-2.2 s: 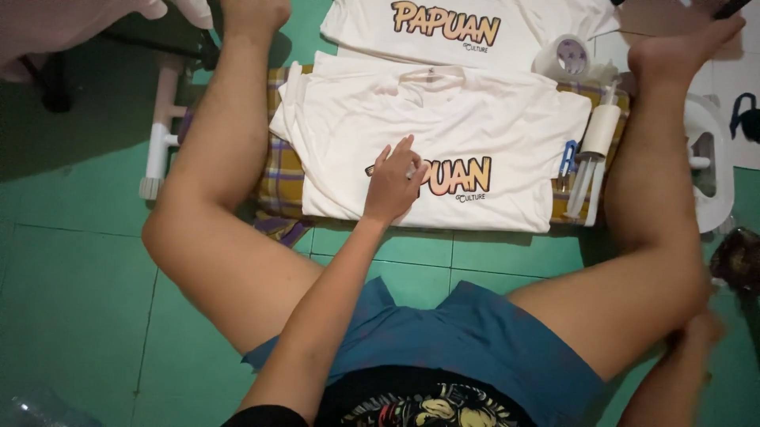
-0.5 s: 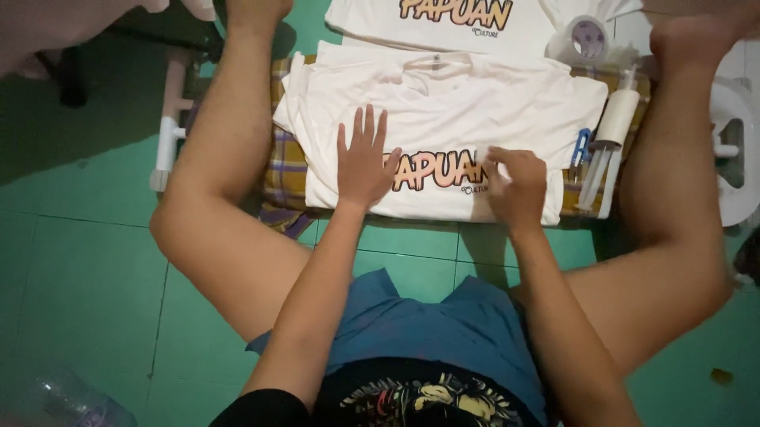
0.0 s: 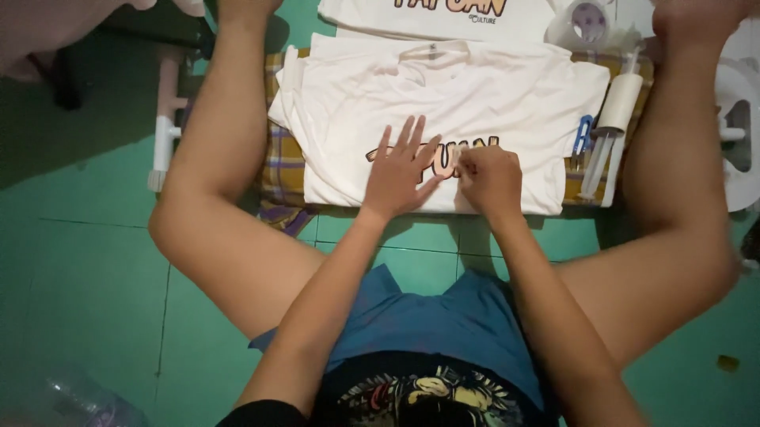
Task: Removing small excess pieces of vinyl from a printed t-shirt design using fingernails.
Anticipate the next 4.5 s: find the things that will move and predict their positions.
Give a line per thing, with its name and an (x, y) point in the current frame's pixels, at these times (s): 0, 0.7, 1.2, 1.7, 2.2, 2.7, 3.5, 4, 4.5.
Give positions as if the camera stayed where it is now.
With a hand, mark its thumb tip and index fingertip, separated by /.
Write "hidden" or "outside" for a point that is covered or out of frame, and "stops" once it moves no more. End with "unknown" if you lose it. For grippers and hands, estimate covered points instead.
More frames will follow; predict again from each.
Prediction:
small wad of clear tape: (457, 160) (479, 153) (476, 147) (522, 129) (471, 150) (511, 136) (476, 155) stops
right hand: (466, 171)/(467, 174) (480, 168)/(476, 155) (470, 152)/(477, 150) (524, 134)/(525, 132) (463, 165)/(475, 169) (513, 149)/(527, 125) (469, 175)/(473, 161) (452, 195)/(468, 161) (481, 159)/(484, 152)

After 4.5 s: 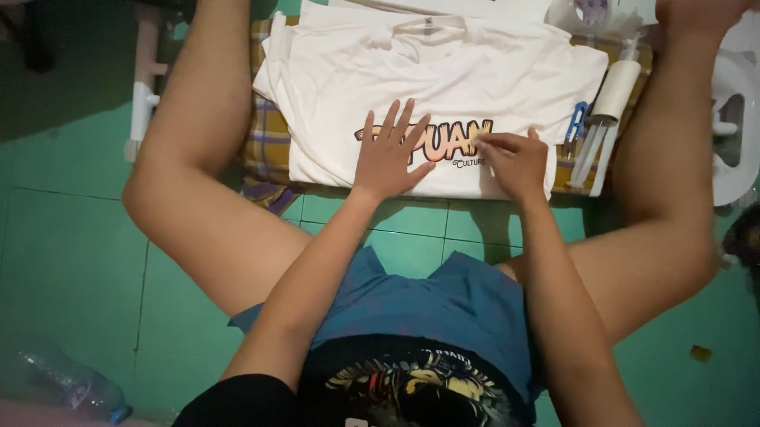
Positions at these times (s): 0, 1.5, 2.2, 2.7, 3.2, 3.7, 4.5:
small wad of clear tape: (477, 140) (480, 153) (478, 151) (457, 158) (490, 153) (472, 160) (360, 129)
left hand: (434, 166)/(430, 117) (462, 177)/(463, 130) (459, 177)/(463, 128) (449, 179)/(453, 118) (463, 180)/(445, 116) (354, 154)/(352, 123) (355, 171)/(350, 127)
right hand: (477, 143)/(480, 136) (498, 143)/(503, 135) (484, 151)/(480, 150) (459, 176)/(457, 171) (495, 160)/(497, 149) (477, 170)/(477, 162) (351, 172)/(357, 141)

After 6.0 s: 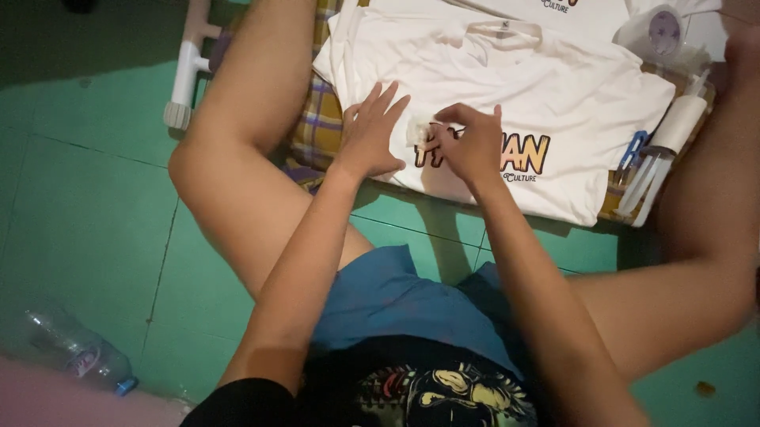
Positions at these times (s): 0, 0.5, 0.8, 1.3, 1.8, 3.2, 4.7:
small wad of clear tape: (418, 130) (421, 130) (445, 115) (435, 137) (433, 131) (423, 145) (437, 134)
left hand: (401, 168)/(406, 100) (402, 169)/(401, 96) (401, 169)/(399, 95) (406, 169)/(412, 109) (427, 142)/(428, 124) (419, 147)/(407, 140) (400, 163)/(401, 139)
right hand: (432, 129)/(437, 119) (426, 131)/(421, 119) (454, 114)/(450, 111) (445, 140)/(443, 128) (433, 141)/(444, 120) (430, 152)/(438, 147) (442, 134)/(443, 129)

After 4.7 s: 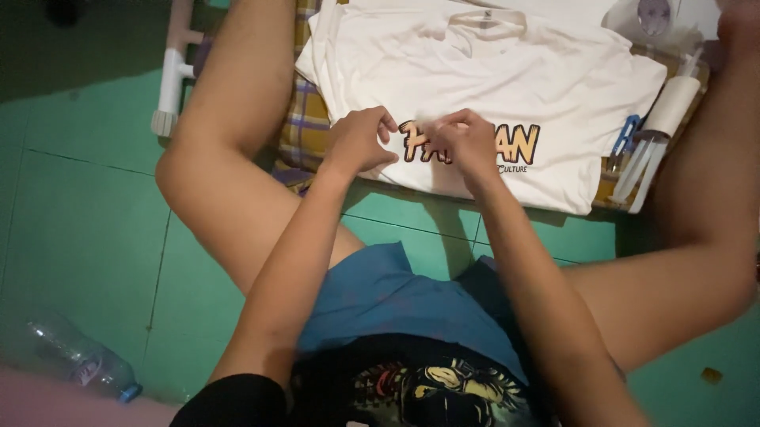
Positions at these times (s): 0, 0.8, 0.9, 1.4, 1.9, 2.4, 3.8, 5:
small wad of clear tape: (426, 128) (425, 124) (448, 110) (443, 124) (457, 131) (492, 132) (534, 117) (525, 148)
left hand: (390, 159)/(391, 135) (388, 161)/(389, 135) (388, 161)/(389, 135) (387, 161)/(387, 136) (387, 162)/(386, 136) (391, 161)/(388, 134) (413, 145)/(430, 114) (454, 166)/(446, 101)
right hand: (431, 129)/(431, 124) (433, 128)/(433, 121) (454, 118)/(458, 112) (448, 132)/(450, 123) (460, 149)/(461, 135) (495, 163)/(490, 145) (505, 157)/(523, 130) (493, 179)/(520, 157)

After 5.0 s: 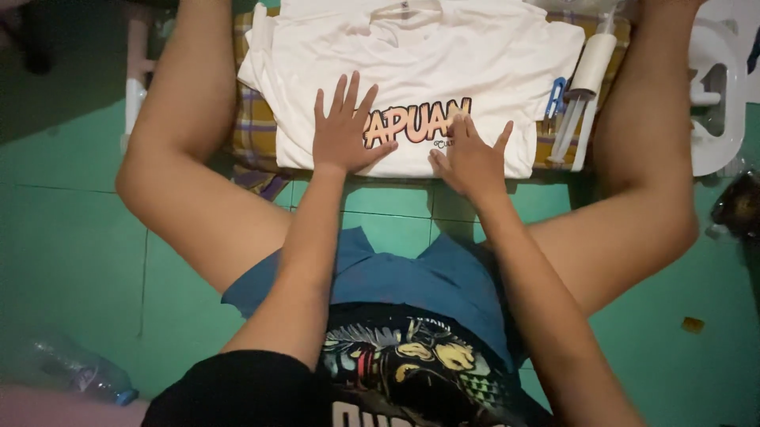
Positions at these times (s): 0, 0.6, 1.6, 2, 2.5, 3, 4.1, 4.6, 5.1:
small wad of clear tape: (457, 117) (460, 114) (552, 99) (442, 135) (488, 107) (428, 134) (361, 124) (336, 118) (341, 111)
left hand: (395, 146)/(375, 84) (393, 143)/(372, 84) (396, 146)/(374, 85) (395, 146)/(374, 87) (396, 147)/(373, 86) (392, 149)/(367, 85) (352, 161)/(334, 81) (345, 158)/(329, 76) (347, 165)/(326, 75)
right hand: (433, 152)/(455, 128) (443, 153)/(461, 120) (561, 113)/(560, 108) (444, 148)/(451, 151) (486, 113)/(489, 103) (425, 154)/(430, 134) (373, 136)/(372, 127) (343, 142)/(342, 120) (355, 119)/(354, 116)

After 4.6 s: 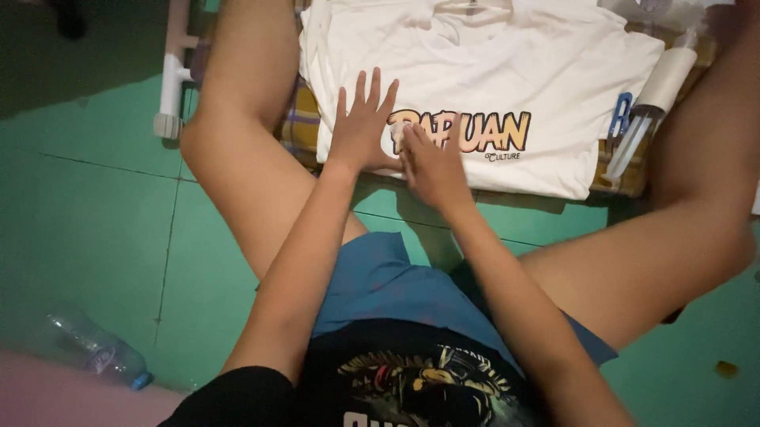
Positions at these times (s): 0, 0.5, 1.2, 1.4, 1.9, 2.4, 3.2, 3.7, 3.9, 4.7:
small wad of clear tape: (403, 128) (408, 120) (399, 137) (421, 130) (469, 123) (506, 103) (519, 126) (509, 123) (514, 127) (609, 105)
left hand: (399, 166)/(395, 80) (400, 173)/(391, 78) (396, 165)/(395, 77) (400, 176)/(394, 76) (403, 178)/(393, 76) (408, 177)/(394, 80) (417, 151)/(392, 78) (458, 180)/(445, 164) (457, 184)/(455, 168) (462, 181)/(455, 174)
right hand: (406, 153)/(407, 129) (420, 130)/(419, 126) (407, 151)/(409, 130) (426, 130)/(426, 135) (467, 135)/(470, 135) (504, 104)/(508, 104) (545, 127)/(550, 126) (498, 140)/(510, 136) (507, 139)/(519, 128) (610, 103)/(592, 116)

